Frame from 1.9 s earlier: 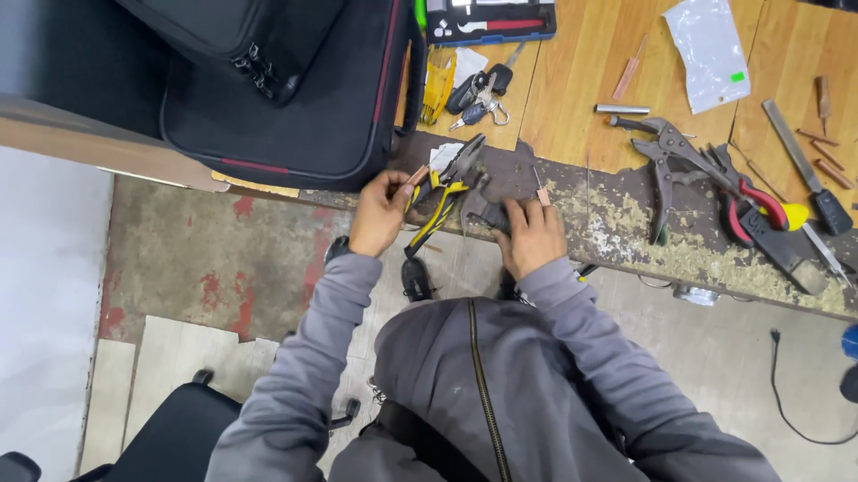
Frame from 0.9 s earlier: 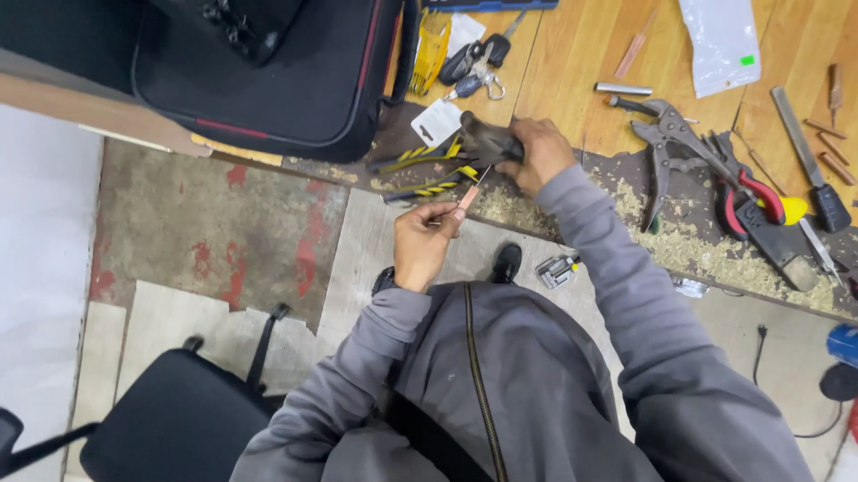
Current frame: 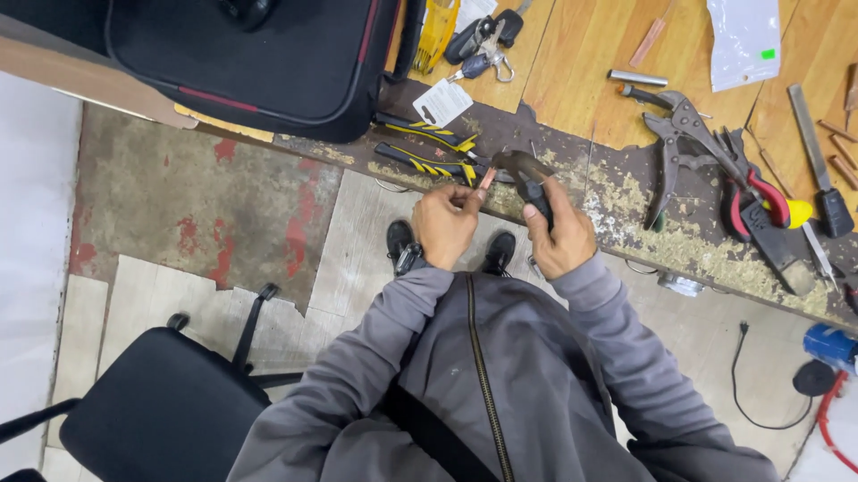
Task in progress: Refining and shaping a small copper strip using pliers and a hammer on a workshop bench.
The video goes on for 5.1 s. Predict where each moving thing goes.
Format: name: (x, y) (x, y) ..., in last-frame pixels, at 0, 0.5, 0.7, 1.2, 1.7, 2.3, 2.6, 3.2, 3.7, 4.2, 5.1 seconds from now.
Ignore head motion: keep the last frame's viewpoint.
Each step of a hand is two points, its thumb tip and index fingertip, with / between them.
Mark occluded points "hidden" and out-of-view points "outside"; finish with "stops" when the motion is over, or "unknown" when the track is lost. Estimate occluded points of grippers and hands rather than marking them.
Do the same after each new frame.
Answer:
flat copper strip with thin wire tip: (485, 181) (487, 179) (487, 179) (486, 173) (488, 173) (487, 172) (486, 174) (486, 163) (483, 174) (510, 181) (550, 192)
small claw hammer with black handle: (530, 182) (527, 182) (521, 180) (516, 173) (549, 176) (547, 176) (544, 175) (529, 168) (545, 168) (580, 152) (608, 174)
left hand: (479, 190)/(473, 193) (481, 190)/(473, 196) (484, 190)/(475, 198) (483, 188)/(474, 196) (480, 188)/(474, 196) (483, 187)/(478, 193) (482, 187)/(478, 193) (481, 186)/(476, 193) (481, 186)/(476, 192) (499, 196)/(500, 197) (537, 183)/(550, 177)
right hand: (534, 203)/(540, 171) (525, 203)/(528, 172) (519, 205)/(526, 181) (519, 201)/(527, 175) (551, 200)/(560, 172) (539, 200)/(542, 173) (541, 199)/(544, 165) (536, 201)/(543, 171) (546, 190)/(552, 159) (579, 179)/(589, 146) (594, 197)/(604, 189)

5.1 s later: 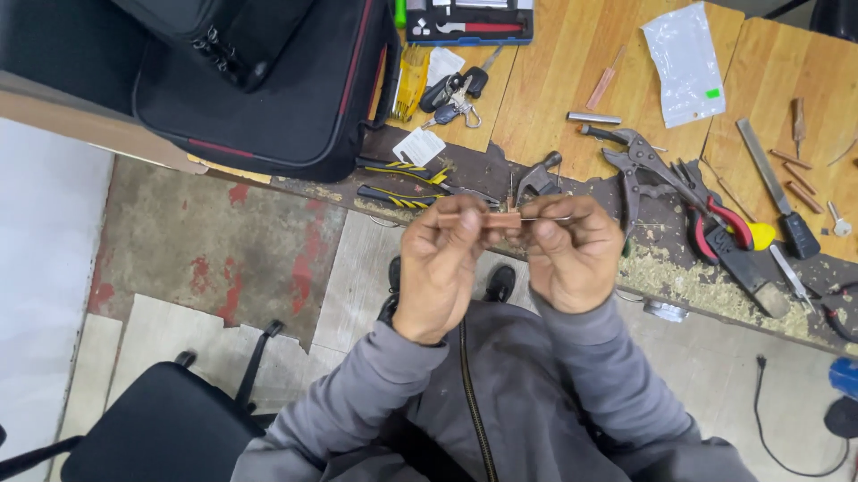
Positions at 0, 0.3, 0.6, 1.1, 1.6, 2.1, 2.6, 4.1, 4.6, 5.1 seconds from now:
flat copper strip with thin wire tip: (493, 220) (468, 215) (462, 220) (459, 229) (464, 233) (463, 218) (459, 196) (447, 202) (462, 223) (472, 235)
left hand: (472, 211)/(487, 207) (389, 161)/(436, 179) (380, 117)/(403, 163) (397, 118)/(404, 175) (424, 116)/(421, 163) (421, 114)/(421, 156) (426, 118)/(429, 145) (402, 128)/(423, 137) (450, 227)/(450, 217) (458, 241)/(460, 235)
right hand: (538, 224)/(546, 217) (514, 236)/(524, 235) (488, 263)/(497, 246) (478, 265)/(486, 254) (480, 275)/(483, 259) (474, 259)/(479, 247) (464, 256)/(497, 232) (471, 246)/(483, 235) (508, 214)/(509, 204) (521, 212)/(516, 209)

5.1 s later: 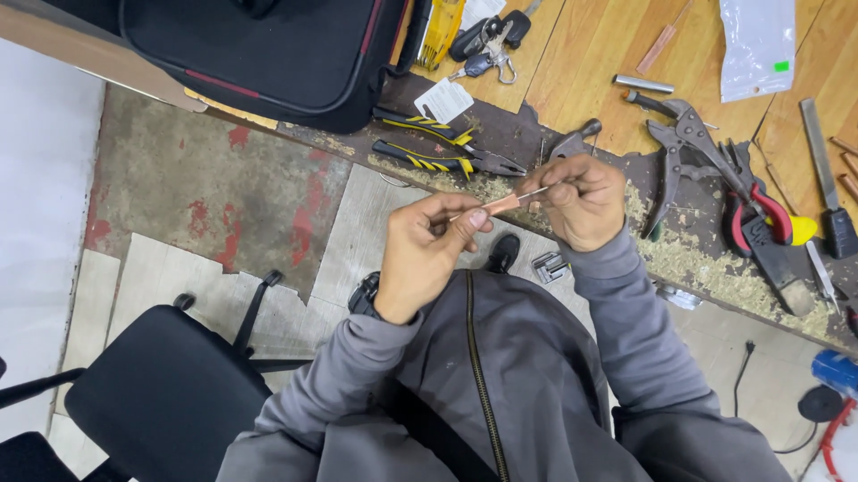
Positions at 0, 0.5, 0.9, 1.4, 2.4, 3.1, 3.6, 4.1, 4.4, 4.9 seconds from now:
flat copper strip with thin wire tip: (497, 206) (492, 206) (523, 222) (524, 239) (528, 236) (495, 209) (503, 227) (510, 234) stops
left hand: (483, 212)/(485, 205) (478, 193)/(480, 189) (521, 234)/(523, 215) (523, 260)/(531, 234) (535, 245)/(537, 233) (492, 216)/(505, 204) (499, 234)/(512, 219) (502, 243)/(519, 223) (499, 247)/(518, 221) (503, 256)/(508, 230)
right hand: (553, 185)/(547, 181) (558, 235)/(553, 227) (570, 222)/(564, 220) (565, 252)/(556, 248) (564, 248)/(554, 241) (523, 175)/(508, 164) (537, 188)/(525, 190) (542, 188)/(532, 194) stops

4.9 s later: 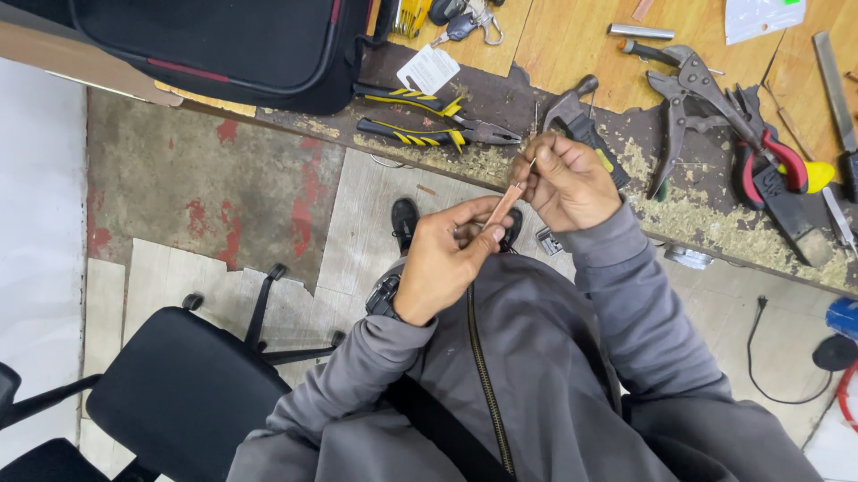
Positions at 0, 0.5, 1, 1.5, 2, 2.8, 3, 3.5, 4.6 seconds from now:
flat copper strip with thin wire tip: (504, 205) (476, 190) (466, 185) (460, 174) (451, 158) (383, 137) (390, 139) (411, 129) (408, 88)
grey metal locking pliers: (690, 91) (690, 91) (690, 91) (690, 91) (690, 91) (690, 91) (690, 91) (697, 99) (510, 284)
left hand: (502, 227)/(506, 199) (453, 184)/(455, 168) (454, 164)/(454, 148) (445, 143)/(454, 134) (435, 128)/(443, 129) (382, 91)/(383, 77) (366, 68)/(390, 66) (371, 32)/(370, 86) outside/(359, 39)
right hand: (538, 146)/(527, 152) (564, 208)/(553, 203) (521, 232)/(527, 228) (497, 224)/(504, 224) (474, 218)/(508, 197) (521, 163)/(544, 154) (555, 137)/(586, 125) (665, 155)/(751, 114) (541, 316)/(495, 290)

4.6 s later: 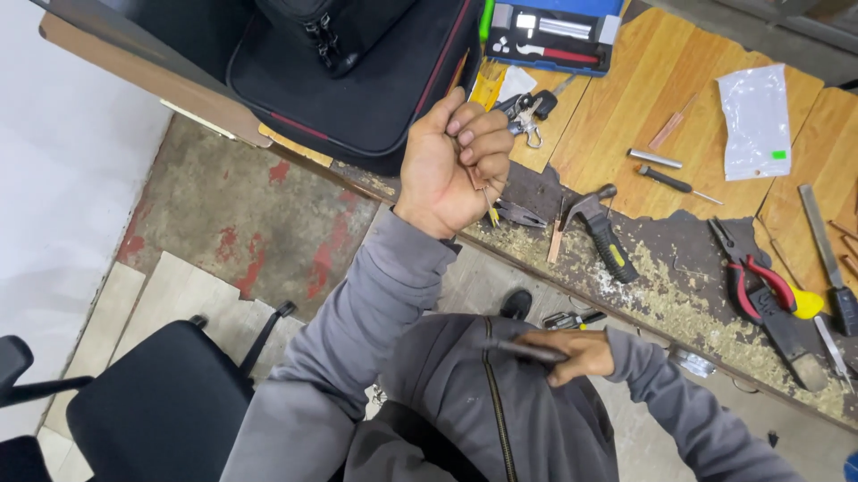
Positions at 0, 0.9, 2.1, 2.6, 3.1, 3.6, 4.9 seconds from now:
flat copper strip with thin wire tip: (475, 174) (487, 177) (489, 177) (477, 162) (453, 163) (460, 211) (512, 226)
grey metal locking pliers: (526, 351) (541, 281) (528, 272) (529, 291) (533, 298) (616, 202) (643, 158)
left hand: (459, 94)/(448, 135) (476, 85)/(462, 133) (485, 103)/(470, 138) (468, 100)/(459, 131) (443, 111)/(437, 139) (454, 196)/(443, 185) (513, 236)/(494, 237)
right hand: (549, 389)/(507, 357) (540, 366)/(495, 321) (547, 347)/(492, 321) (550, 365)/(478, 333) (545, 363)/(491, 326) (600, 238)/(643, 214) (594, 248)/(597, 237)

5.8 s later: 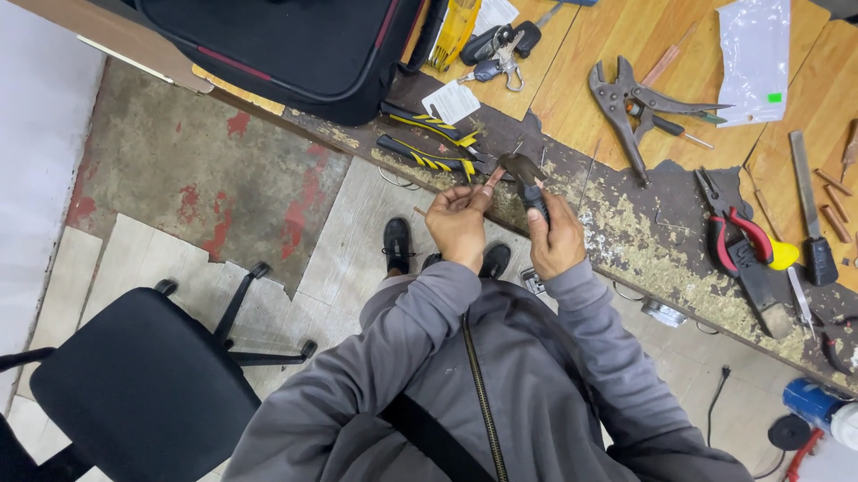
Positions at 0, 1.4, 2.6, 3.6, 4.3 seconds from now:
flat copper strip with thin wire tip: (492, 179) (493, 167) stops
small claw hammer with black handle: (530, 187) (522, 179) (531, 177) (505, 170) (549, 190)
left hand: (489, 188)/(470, 189) (487, 191)/(488, 191) stops
right hand: (535, 210)/(534, 194) (528, 223)/(536, 200) (537, 217)/(544, 196) (524, 204)/(532, 183) (557, 220)/(557, 206)

